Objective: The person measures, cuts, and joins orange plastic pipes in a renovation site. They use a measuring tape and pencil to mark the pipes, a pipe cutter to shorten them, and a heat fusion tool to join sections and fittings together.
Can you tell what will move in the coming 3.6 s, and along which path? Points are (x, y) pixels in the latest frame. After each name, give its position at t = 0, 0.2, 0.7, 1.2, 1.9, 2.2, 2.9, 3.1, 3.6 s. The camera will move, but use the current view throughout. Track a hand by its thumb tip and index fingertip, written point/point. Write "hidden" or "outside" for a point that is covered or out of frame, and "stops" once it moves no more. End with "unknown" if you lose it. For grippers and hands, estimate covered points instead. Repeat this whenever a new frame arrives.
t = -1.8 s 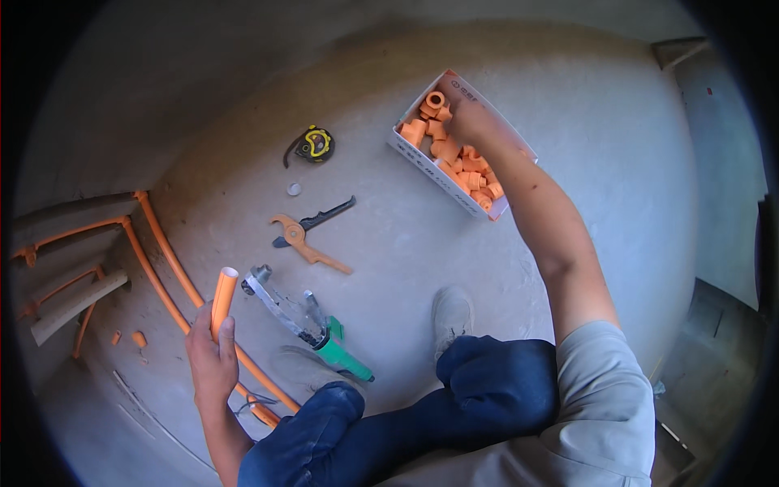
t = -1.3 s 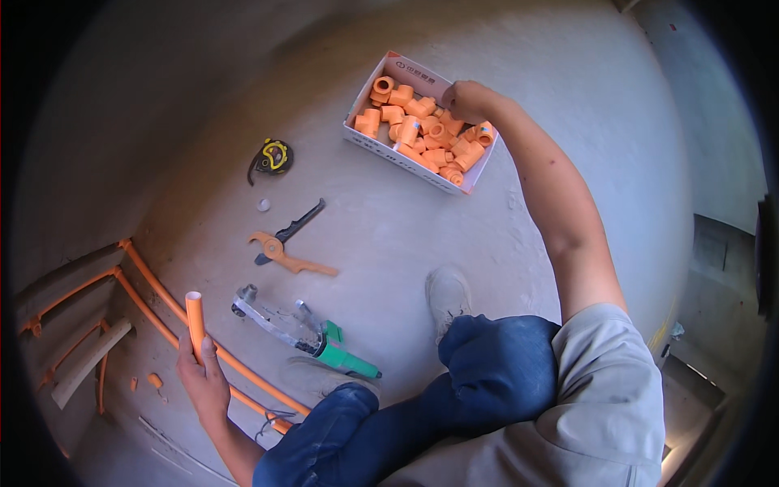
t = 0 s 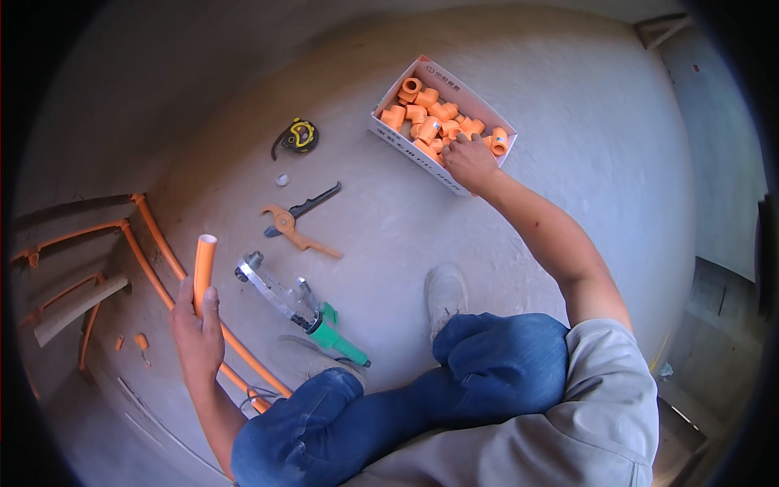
short orange plastic pipe: (202, 298) (210, 300) (217, 319) (171, 369) (174, 371) (177, 374) (164, 308) (189, 334) (220, 325)
orange pipe fitting with threaded plug: hidden hidden (428, 139) (176, 337) (179, 346) (194, 372) (143, 219) (216, 211) (282, 237)
left hand: (210, 283)/(201, 276) (214, 288)/(205, 278) (243, 300)/(231, 291) (163, 353)/(177, 316) (158, 355)/(176, 326) (163, 374)/(184, 326) (184, 291)/(180, 276) (211, 308)/(203, 304) (242, 301)/(238, 301)
right hand: (455, 160)/(457, 158) (455, 162)/(458, 158) (429, 158)/(425, 129) (201, 327)/(173, 310) (183, 346)/(192, 321) (208, 361)/(160, 360) (146, 247)/(156, 212) (211, 234)/(221, 210) (285, 249)/(279, 233)

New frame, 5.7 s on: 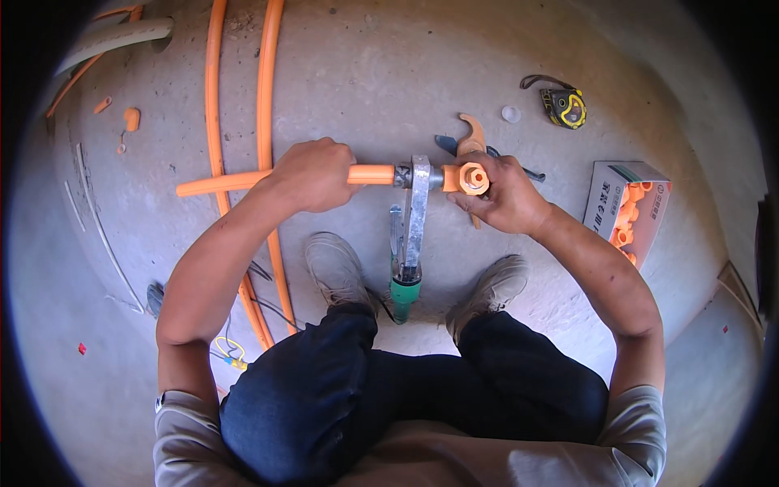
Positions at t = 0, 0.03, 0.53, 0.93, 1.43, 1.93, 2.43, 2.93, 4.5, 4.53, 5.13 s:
orange pipe fitting with threaded plug: (469, 179) (469, 179) (467, 177) (466, 178) (465, 177) (463, 174) (462, 169) (461, 165) (458, 179) stops
left hand: (350, 183)/(336, 176) (350, 183)/(337, 176) (346, 180)/(338, 174) (344, 180)/(339, 173) (345, 181)/(343, 172) (347, 179)/(346, 166) (343, 174)/(342, 168) (349, 172)/(345, 167) (349, 170)/(345, 164) (350, 171)/(345, 165) (369, 190)/(348, 178)

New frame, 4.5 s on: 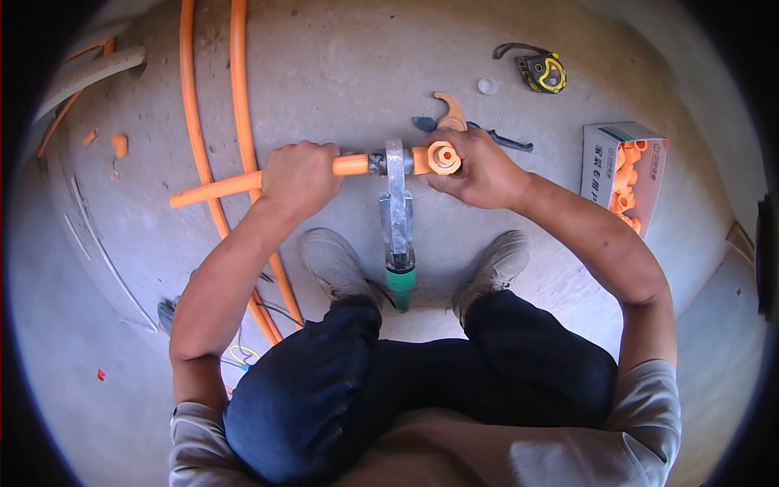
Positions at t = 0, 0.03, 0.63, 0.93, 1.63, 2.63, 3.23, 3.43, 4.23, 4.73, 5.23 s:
left hand: (330, 165)/(326, 159) (331, 165)/(326, 160) (351, 180)/(331, 172) (338, 174)/(328, 169) (338, 172)/(332, 166) (337, 168)/(335, 159) (336, 166)/(336, 158) (337, 165)/(335, 158) (351, 180)/(327, 170) (349, 172)/(335, 166) (341, 167)/(333, 162)

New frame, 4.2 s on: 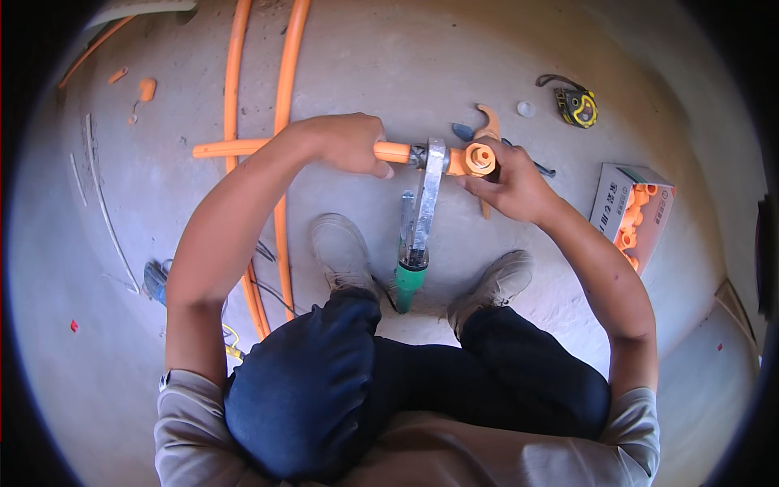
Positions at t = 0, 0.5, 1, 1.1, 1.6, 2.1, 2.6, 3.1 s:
left hand: (384, 170)/(361, 156) (383, 162)/(369, 154) (376, 156)/(367, 149) (374, 158)/(368, 149) (377, 155)/(366, 149) (392, 171)/(368, 157) (389, 166)/(368, 156) (389, 163)/(370, 156)

